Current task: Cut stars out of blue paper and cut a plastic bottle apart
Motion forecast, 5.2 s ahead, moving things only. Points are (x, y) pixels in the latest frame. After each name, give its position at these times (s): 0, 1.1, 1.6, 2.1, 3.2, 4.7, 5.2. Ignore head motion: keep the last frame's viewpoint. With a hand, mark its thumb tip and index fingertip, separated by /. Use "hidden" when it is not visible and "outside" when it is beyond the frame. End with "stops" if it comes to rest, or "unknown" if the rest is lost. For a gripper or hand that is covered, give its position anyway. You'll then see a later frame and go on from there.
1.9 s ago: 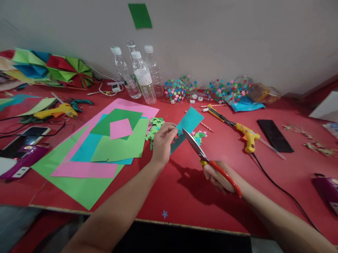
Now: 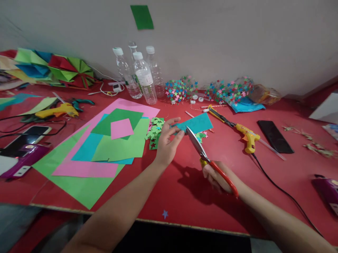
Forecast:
blue paper strip: (196, 124) (193, 135) (194, 137) (194, 137) (194, 136) (195, 137) (197, 133)
left hand: (183, 131)/(185, 137) (178, 131)/(178, 139) (179, 133)/(178, 140) (179, 133)/(177, 140) (178, 131)/(178, 135) (181, 133)/(178, 138) (182, 132)/(181, 137)

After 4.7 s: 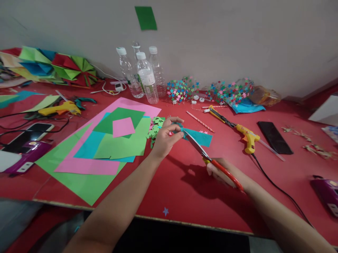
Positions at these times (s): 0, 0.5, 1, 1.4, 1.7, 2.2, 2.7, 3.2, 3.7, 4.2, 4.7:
blue paper strip: (196, 136) (198, 132) (199, 129) (199, 131) (199, 131) (199, 131) (197, 133) (191, 137) stops
right hand: (202, 165)/(212, 175) (203, 163)/(206, 177) (201, 163)/(205, 179) (203, 163)/(204, 178) (201, 163)/(206, 177) stops

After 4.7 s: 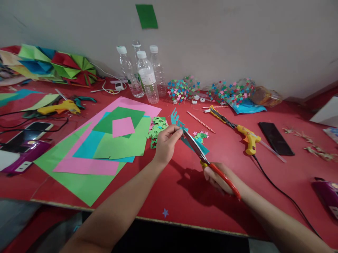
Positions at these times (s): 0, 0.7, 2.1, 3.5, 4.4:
red and yellow handled scissors: (205, 160) (205, 160) (206, 160) (210, 153) (233, 142)
blue paper strip: (190, 138) (190, 139) (200, 140) (194, 136) (213, 154)
small blue paper star: hidden hidden hidden (187, 131) (194, 141)
left hand: (181, 130)/(182, 137) (180, 130)/(180, 138) (185, 134)/(183, 141) (186, 134)/(185, 141) (194, 140)/(191, 146)
right hand: (201, 167)/(209, 179) (201, 168)/(209, 178) (207, 166)/(208, 181) (206, 159)/(207, 172) (221, 147)/(229, 159)

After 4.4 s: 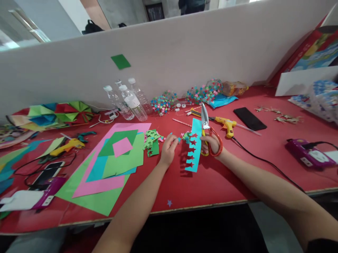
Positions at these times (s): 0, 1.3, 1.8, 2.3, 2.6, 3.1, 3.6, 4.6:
red and yellow handled scissors: (206, 131) (197, 138) (199, 134) (202, 132) (200, 132) (200, 131) (197, 137) (190, 148)
blue paper strip: (195, 145) (194, 150) (196, 148) (200, 144) (197, 138) (201, 132) (198, 131) (159, 122)
left hand: (178, 139)/(178, 145) (184, 142)/(181, 144) (181, 146)/(178, 150) (181, 143)/(177, 143) (187, 147)/(183, 146) (184, 142)/(184, 146) (185, 140)/(184, 146) (160, 132)/(165, 137)
right hand: (199, 137)/(208, 145) (195, 150)/(200, 149) (200, 148)/(200, 148) (199, 140)/(201, 146) (195, 144)/(203, 151) (193, 141)/(204, 153) unknown

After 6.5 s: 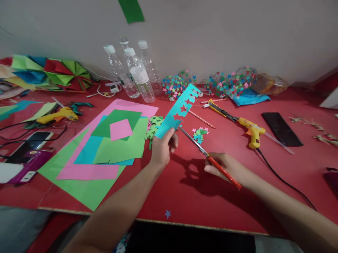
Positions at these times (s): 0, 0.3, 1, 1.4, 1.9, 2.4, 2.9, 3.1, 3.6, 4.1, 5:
blue paper strip: (178, 111) (180, 117) (181, 118) (181, 116) (183, 116) (183, 120) stops
right hand: (201, 169)/(211, 170) (201, 170)/(211, 170) (202, 160)/(211, 173) (202, 163)/(213, 172) (202, 166)/(211, 176) stops

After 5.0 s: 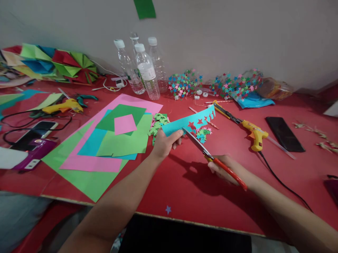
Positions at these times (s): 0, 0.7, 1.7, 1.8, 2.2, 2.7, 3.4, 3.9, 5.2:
blue paper strip: (190, 121) (190, 111) (192, 114) (192, 114) (192, 115) (193, 115) (202, 130) (194, 129) (197, 128)
left hand: (182, 130)/(180, 139) (189, 130)/(188, 142) (192, 131)/(191, 144) (192, 131)/(191, 144) (191, 131)/(190, 143) (188, 130)/(187, 143) (182, 125)/(181, 134) (180, 125)/(180, 133) (185, 126)/(184, 135)
right hand: (204, 165)/(216, 172) (208, 163)/(211, 174) (206, 161)/(212, 175) (205, 161)/(213, 174) (204, 162)/(214, 172) (205, 162)/(215, 170) (203, 162)/(213, 172) (203, 164)/(211, 174) (206, 159)/(209, 174)

